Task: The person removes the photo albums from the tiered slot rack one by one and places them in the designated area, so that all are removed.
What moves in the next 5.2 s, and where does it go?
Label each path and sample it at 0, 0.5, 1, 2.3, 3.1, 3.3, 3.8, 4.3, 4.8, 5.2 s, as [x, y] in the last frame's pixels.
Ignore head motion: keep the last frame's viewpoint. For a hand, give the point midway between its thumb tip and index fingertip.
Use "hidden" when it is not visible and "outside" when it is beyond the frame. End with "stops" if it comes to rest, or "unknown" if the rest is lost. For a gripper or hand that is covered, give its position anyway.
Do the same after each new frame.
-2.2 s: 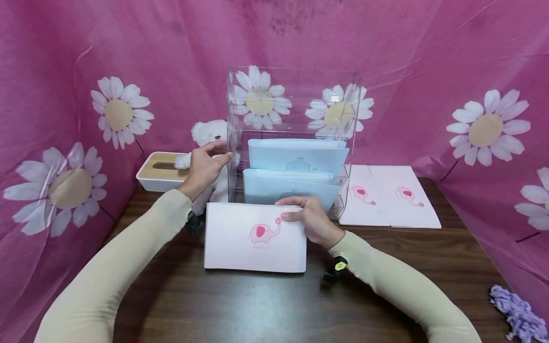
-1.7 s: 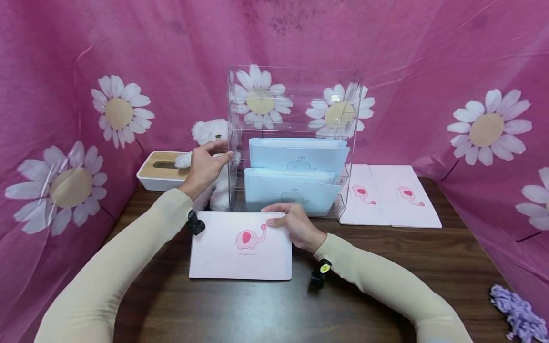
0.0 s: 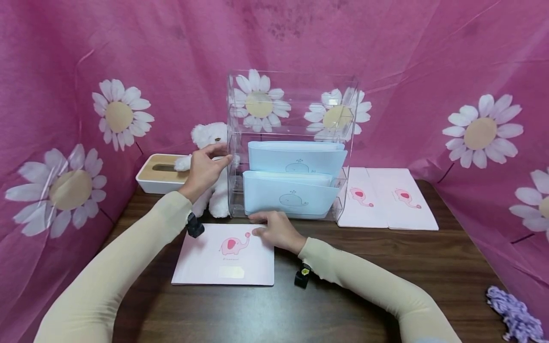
right hand: [255, 226] [257, 222] [265, 207] [329, 126] [328, 144] [326, 148] [322, 151] [322, 150] [322, 145] [323, 142]

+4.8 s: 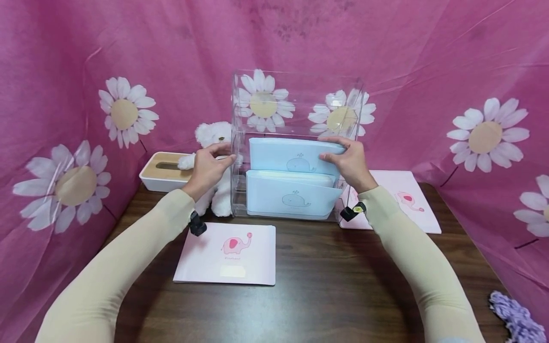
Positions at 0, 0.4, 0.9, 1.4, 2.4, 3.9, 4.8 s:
stack of blue whale albums: [296, 161] [297, 159] [304, 150] [311, 133] [331, 153] [328, 247] [326, 251]
right hand: [326, 146] [327, 142] [335, 132] [350, 114] [377, 136] [356, 222] [350, 228]

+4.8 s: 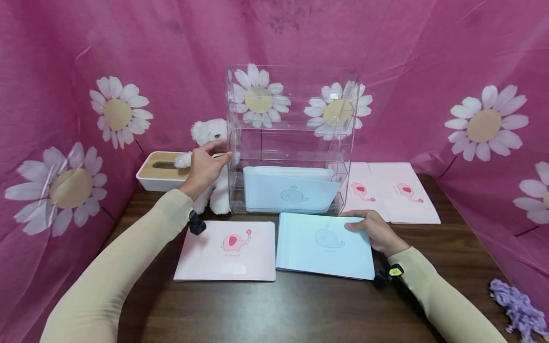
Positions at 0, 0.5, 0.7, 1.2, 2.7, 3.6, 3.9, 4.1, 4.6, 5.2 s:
stack of blue whale albums: [290, 190] [290, 190] [290, 190] [290, 190] [290, 190] [288, 189] [282, 189] [278, 189] stops
right hand: [349, 222] [346, 225] [345, 226] [344, 228] [365, 194] [319, 168] [309, 169] [304, 174] stops

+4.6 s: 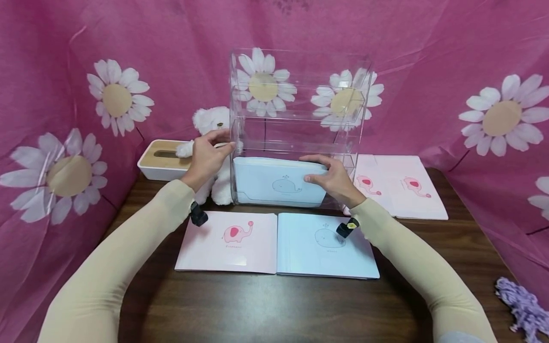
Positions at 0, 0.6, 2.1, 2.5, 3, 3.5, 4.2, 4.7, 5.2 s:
stack of blue whale albums: [280, 182] [280, 183] [300, 171] [313, 169] [346, 167] [382, 179] [422, 206] [438, 228] [440, 246]
right hand: [307, 168] [307, 167] [332, 151] [348, 149] [390, 149] [430, 161] [473, 189] [486, 208] [478, 219]

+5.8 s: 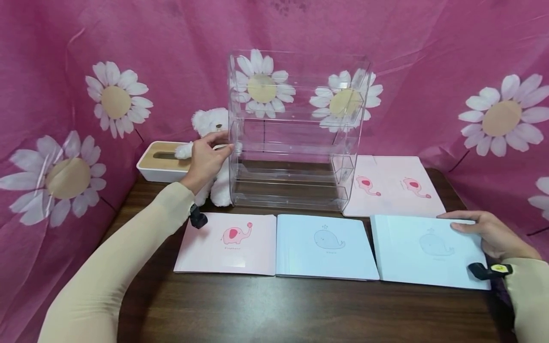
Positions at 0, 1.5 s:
right hand: [452, 224] [439, 229]

